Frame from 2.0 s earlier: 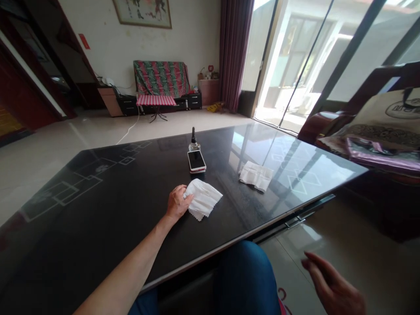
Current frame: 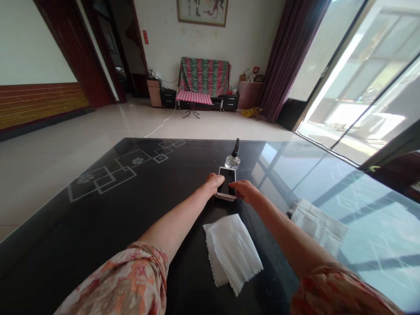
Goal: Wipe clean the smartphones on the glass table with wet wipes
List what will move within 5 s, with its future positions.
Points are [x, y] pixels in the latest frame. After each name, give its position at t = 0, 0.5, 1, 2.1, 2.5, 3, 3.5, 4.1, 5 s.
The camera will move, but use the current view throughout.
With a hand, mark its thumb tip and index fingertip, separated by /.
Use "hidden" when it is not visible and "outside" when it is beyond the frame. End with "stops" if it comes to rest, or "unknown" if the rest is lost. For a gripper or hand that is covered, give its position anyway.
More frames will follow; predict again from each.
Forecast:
white wet wipe: [232, 250] [232, 250] [232, 250] [232, 250] [232, 250] [211, 221] [182, 188] [185, 190] [177, 183]
white smartphone: [226, 181] [156, 200] [74, 214] [59, 210] [51, 217] stops
stack of smartphones: [226, 192] [156, 211] [73, 226] [62, 222] stops
clear spray bottle with black trigger: [234, 157] [234, 157] [234, 157] [234, 157] [234, 157] [234, 157] [234, 157] [234, 158] [200, 215]
left hand: [225, 174]/[222, 175] [153, 191]/[153, 195] [69, 206]/[72, 210] [63, 198]/[65, 190] [186, 214]/[189, 207] [206, 214]/[203, 198] [178, 187]/[181, 183] [179, 186]/[183, 184] [175, 182]/[181, 181]
right hand: [225, 183]/[230, 186] [153, 206]/[157, 203] [62, 225]/[77, 216] [95, 224]/[98, 212] [234, 224]/[241, 219] [221, 209]/[221, 209] unknown

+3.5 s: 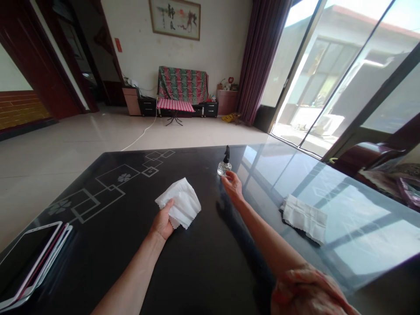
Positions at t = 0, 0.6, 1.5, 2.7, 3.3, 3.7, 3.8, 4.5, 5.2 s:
white wet wipe: [180, 202] [184, 203] [175, 198] [174, 197] [178, 197] [180, 199] [180, 199] [189, 209] [203, 206]
clear spray bottle with black trigger: [225, 164] [226, 164] [207, 229] [214, 227] [235, 183] [243, 176] stops
left hand: [175, 201]/[177, 196] [176, 200]/[179, 197] [172, 196]/[177, 194] [167, 195]/[173, 193] [171, 196]/[173, 193] [173, 196]/[175, 194] [173, 196]/[175, 193] [184, 201]/[186, 199] [176, 203]/[176, 192]

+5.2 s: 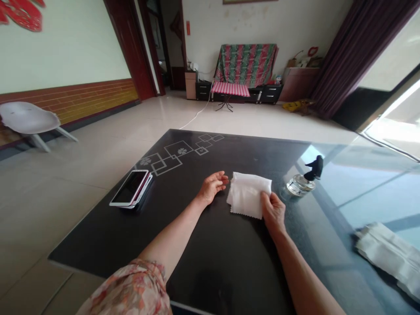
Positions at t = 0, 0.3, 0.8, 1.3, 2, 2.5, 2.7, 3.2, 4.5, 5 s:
white smartphone: [129, 187] [129, 187] [133, 183] [140, 180] [221, 193] [158, 175] [135, 181] [135, 186] [137, 181] [128, 178]
left hand: [224, 183]/[225, 174] [185, 174]/[186, 164] [139, 195]/[129, 186] [142, 193]/[133, 177] [219, 205]/[215, 187] [161, 187]/[152, 171] [139, 187]/[128, 176] [131, 183]/[124, 180] [139, 194]/[131, 177] [131, 189]/[116, 170]
right hand: [262, 193]/[259, 198] [265, 193]/[265, 197] [267, 194]/[274, 185] [271, 195]/[272, 189] [272, 195]/[274, 190] [236, 194]/[233, 185] [192, 193]/[189, 186] [142, 184]/[149, 180] unknown

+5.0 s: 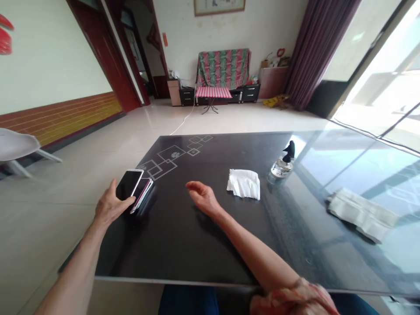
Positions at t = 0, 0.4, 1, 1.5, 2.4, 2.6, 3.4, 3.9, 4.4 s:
white wet wipe: [244, 184] [244, 184] [254, 175] [251, 174] [245, 185] [245, 184] [238, 171] [228, 173] [228, 172]
white smartphone: [128, 185] [204, 187] [220, 185] [223, 181] [218, 184] [222, 183] [223, 178] stops
left hand: [133, 194]/[116, 178] [202, 199]/[195, 178] [224, 194]/[215, 179] [228, 182]/[225, 174] [242, 179]/[243, 177] [229, 187]/[220, 173] [223, 190]/[217, 171] [224, 190]/[217, 170] [219, 190]/[214, 171]
right hand: [189, 191]/[186, 186] [258, 181]/[262, 178] [264, 174]/[262, 176] [262, 174]/[260, 174] [247, 179]/[242, 176] [247, 179]/[248, 175] [239, 167]/[239, 166] [232, 174]/[229, 169] [229, 177]/[227, 171]

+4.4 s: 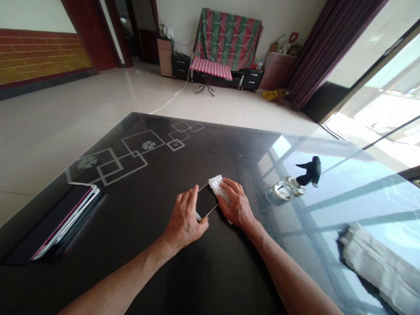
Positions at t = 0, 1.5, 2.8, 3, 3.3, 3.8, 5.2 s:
white wet wipe: [220, 191] [203, 200] [225, 180] [226, 182] [220, 185] [225, 182] [211, 181]
white smartphone: [207, 200] [213, 198] [212, 188] [213, 191] [212, 190] [212, 190] [218, 188]
left hand: [203, 213]/[199, 185] [198, 214]/[197, 188] [203, 202]/[203, 173] [201, 202]/[202, 174] [201, 201]/[202, 173] [201, 202]/[201, 173] [200, 199]/[199, 171]
right hand: [220, 195]/[218, 185] [205, 210]/[200, 201] [225, 187]/[224, 180] [226, 187]/[224, 180] [219, 189]/[218, 186] [224, 187]/[223, 183] [211, 186]/[210, 186]

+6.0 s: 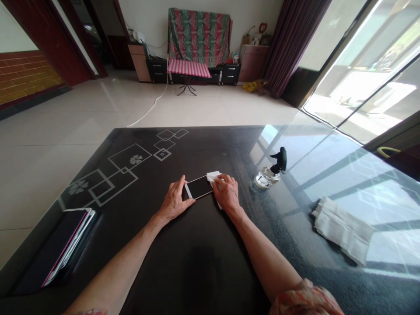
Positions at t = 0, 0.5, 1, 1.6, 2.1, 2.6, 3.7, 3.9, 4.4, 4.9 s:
white wet wipe: [214, 179] [193, 188] [202, 182] [214, 174] [203, 178] [190, 185] [217, 181] [198, 188] [220, 178] [197, 184]
right hand: [213, 183]/[212, 182] [197, 192]/[196, 192] [203, 186]/[202, 185] [214, 177]/[214, 178] [204, 182]/[203, 182] [193, 189]/[192, 189] [218, 183]/[215, 181] [201, 193]/[195, 187] [219, 179]/[216, 178] [198, 187]/[195, 187]

